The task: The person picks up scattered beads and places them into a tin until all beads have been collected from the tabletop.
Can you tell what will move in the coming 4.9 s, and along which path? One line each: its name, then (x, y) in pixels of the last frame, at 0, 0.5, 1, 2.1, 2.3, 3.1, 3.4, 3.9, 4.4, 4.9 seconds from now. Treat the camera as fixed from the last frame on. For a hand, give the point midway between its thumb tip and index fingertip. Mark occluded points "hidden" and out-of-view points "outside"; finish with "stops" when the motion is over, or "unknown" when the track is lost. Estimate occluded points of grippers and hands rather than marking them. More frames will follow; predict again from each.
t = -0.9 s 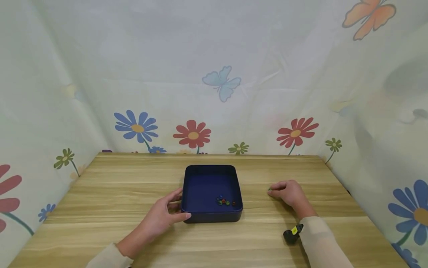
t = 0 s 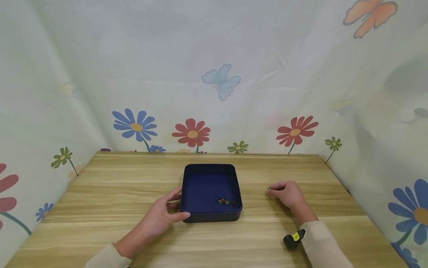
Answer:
small green bead: (269, 188) (264, 187) (254, 183) (238, 176) (235, 175) (220, 171) (214, 171) (208, 171) (208, 172) (207, 175)
right hand: (262, 189) (257, 187) (246, 183) (231, 176) (229, 175) (214, 171) (208, 170) (203, 170) (202, 172) (202, 175)

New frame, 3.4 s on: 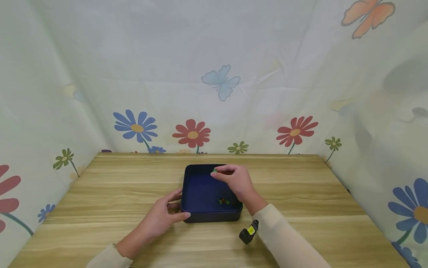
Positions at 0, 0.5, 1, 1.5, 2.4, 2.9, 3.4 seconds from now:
small green bead: (215, 171) (209, 171) (209, 173) (207, 176) (206, 181) (207, 181) (203, 189)
right hand: (209, 171) (204, 171) (203, 173) (202, 175) (201, 182) (202, 181) unknown

